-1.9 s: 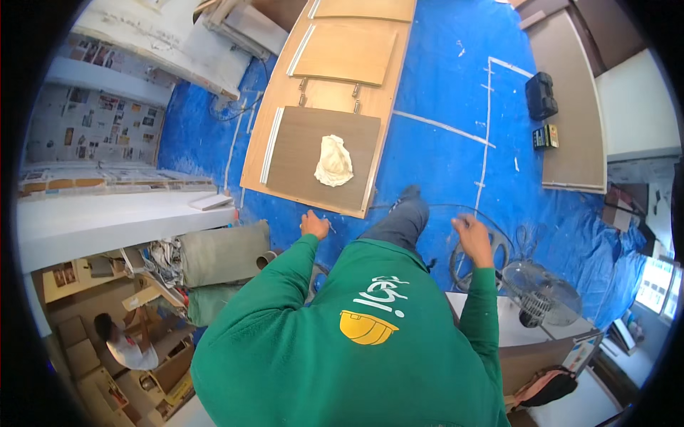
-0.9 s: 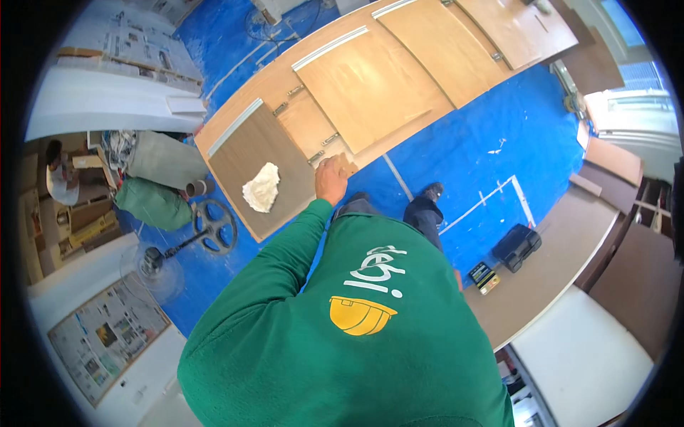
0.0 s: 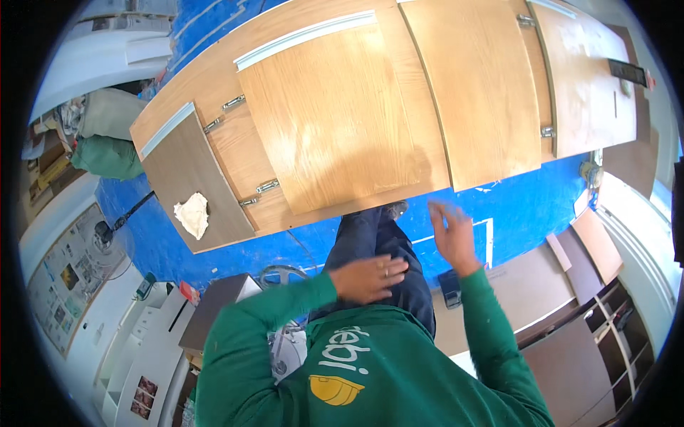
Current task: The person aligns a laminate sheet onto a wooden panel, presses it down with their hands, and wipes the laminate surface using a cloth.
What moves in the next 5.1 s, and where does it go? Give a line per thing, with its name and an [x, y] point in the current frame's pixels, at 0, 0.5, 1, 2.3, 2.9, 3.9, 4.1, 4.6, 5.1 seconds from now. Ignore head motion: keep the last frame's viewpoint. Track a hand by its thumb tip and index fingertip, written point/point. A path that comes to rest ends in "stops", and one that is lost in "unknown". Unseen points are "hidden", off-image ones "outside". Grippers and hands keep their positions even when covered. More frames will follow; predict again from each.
left hand: [395, 256]/[403, 235] [367, 137]/[358, 111] [401, 217]/[398, 186] [334, 199]/[320, 178] [405, 197]/[398, 174] [427, 154]/[405, 145] [462, 145]/[438, 133] [462, 185]/[444, 175] [511, 138]/[494, 125]
right hand: [433, 213]/[432, 204] [405, 260]/[404, 251] [482, 260]/[480, 258] [426, 252]/[402, 239] [439, 174]/[437, 167] [511, 150]/[507, 151] [528, 158]/[524, 158] [540, 254]/[539, 264] [661, 180]/[656, 178]

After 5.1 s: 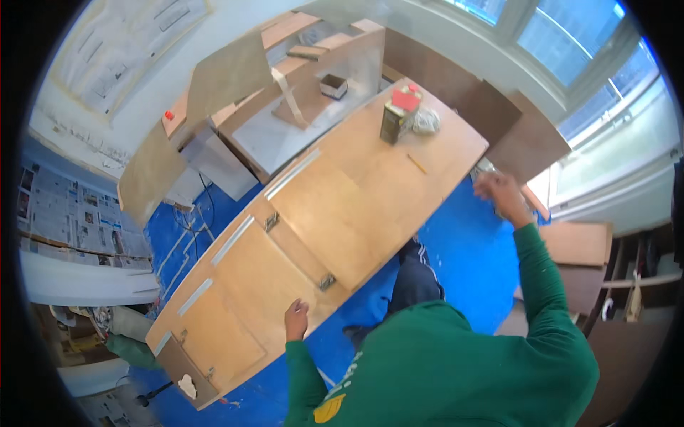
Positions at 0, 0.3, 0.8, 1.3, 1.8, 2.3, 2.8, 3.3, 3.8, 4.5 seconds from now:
brown wood-grain laminate sheet: [342, 12] [342, 12] [339, 15] outside outside [200, 190] [291, 358] [304, 353] [311, 351] [317, 368]
left hand: [305, 304]/[299, 300] [356, 347]/[350, 346] [370, 323]/[364, 328] [383, 333]/[374, 338] [331, 15]/outside [309, 391]/[274, 390] outside outside outside outside/[311, 426]
right hand: [481, 176]/[477, 182] [423, 29]/[420, 35] [376, 13]/[378, 22] outside outside [360, 13]/[298, 38] [289, 277]/[281, 279] [304, 273]/[291, 275] [324, 259]/[316, 261] [278, 302]/[265, 299]

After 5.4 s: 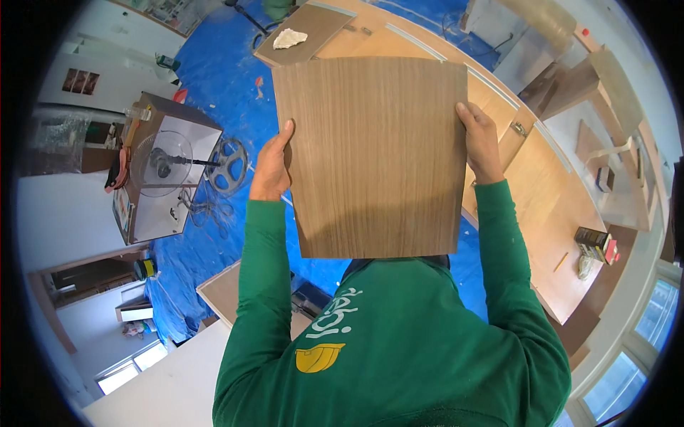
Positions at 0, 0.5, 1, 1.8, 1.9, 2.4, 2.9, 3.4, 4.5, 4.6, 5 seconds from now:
brown wood-grain laminate sheet: [375, 156] [380, 121] [368, 101] [360, 114] [366, 114] [347, 66] [307, 29] [286, 56] [252, 116] [253, 106] [268, 108]
left hand: [290, 122]/[306, 127] [296, 83]/[310, 84] [301, 51]/[318, 56] [327, 21]/[346, 27] [340, 18]/[358, 26] [294, 10]/[310, 12] [239, 61]/[257, 50] [237, 51]/[233, 39] [284, 58]/[299, 65] [286, 61]/[300, 61] [305, 67]/[317, 64]
right hand: [460, 104]/[450, 105] [461, 81]/[452, 82] [458, 80]/[451, 82] [461, 79]/[455, 81] [469, 79]/[462, 80] [483, 102]/[480, 109] [325, 72]/[334, 62] [328, 80]/[326, 72] [230, 86]/[251, 56] [226, 92]/[249, 57] [237, 87]/[266, 53]

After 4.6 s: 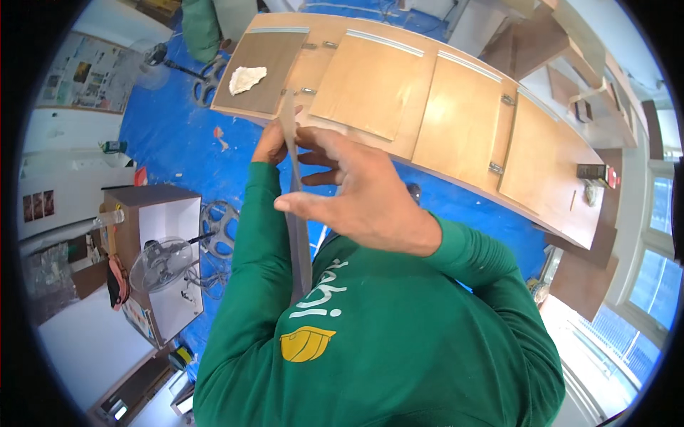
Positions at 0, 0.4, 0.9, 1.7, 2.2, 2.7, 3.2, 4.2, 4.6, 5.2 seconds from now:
brown wood-grain laminate sheet: [294, 192] [305, 183] [334, 115] [359, 117] [356, 98] [363, 80] [365, 77] stops
left hand: [293, 114]/[302, 108] [307, 112]/[313, 101] [266, 42]/[271, 40] [321, 59]/[319, 60] [328, 47]/[329, 49] [332, 44]/[332, 42] stops
right hand: [287, 206]/[288, 138] [302, 193]/[310, 125] [416, 29]/[416, 26] [426, 78]/[431, 82] [422, 69]/[427, 76] stops

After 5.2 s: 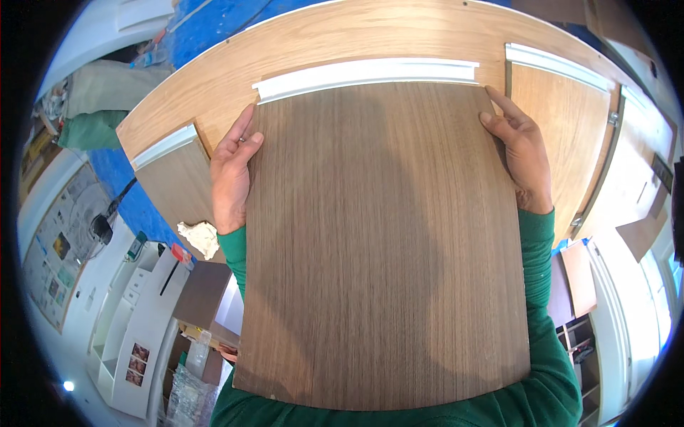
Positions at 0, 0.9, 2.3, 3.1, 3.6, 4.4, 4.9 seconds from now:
left hand: [258, 135]/[253, 110] [261, 125]/[257, 100] [259, 132]/[255, 111] [258, 134]/[251, 112] [258, 129]/[253, 108] [260, 129]/[254, 105] [260, 119]/[258, 104]
right hand: [485, 116]/[487, 95] [487, 120]/[493, 97] [483, 123]/[488, 95] [485, 121]/[490, 95] [481, 119]/[487, 93] [482, 120]/[485, 96] [480, 107]/[476, 104]

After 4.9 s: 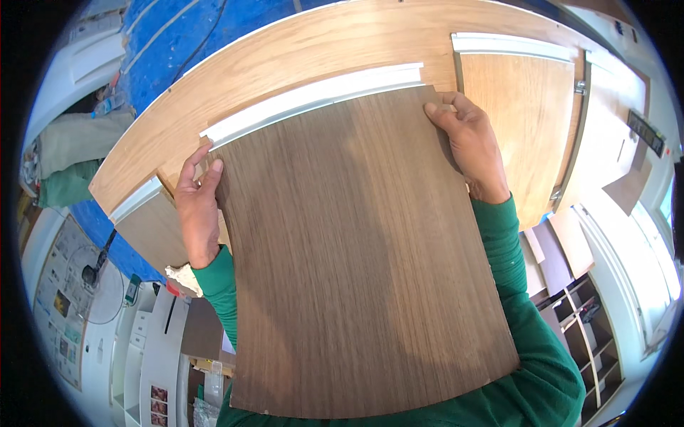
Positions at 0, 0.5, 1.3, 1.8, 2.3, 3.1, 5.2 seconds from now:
brown wood-grain laminate sheet: [351, 248] [353, 243] [359, 244] [350, 241] [349, 247] [336, 247] [353, 241]
left hand: [216, 162]/[212, 145] [211, 155]/[205, 135] [332, 127]/[368, 93] [305, 126]/[326, 97] [324, 114]/[320, 94] [219, 168]/[212, 153] [209, 154]/[215, 144]
right hand: [431, 107]/[428, 103] [427, 101]/[426, 106] [425, 97]/[426, 106] [418, 91]/[424, 104] [426, 93]/[427, 102] [431, 92]/[432, 102] [420, 82]/[426, 99]

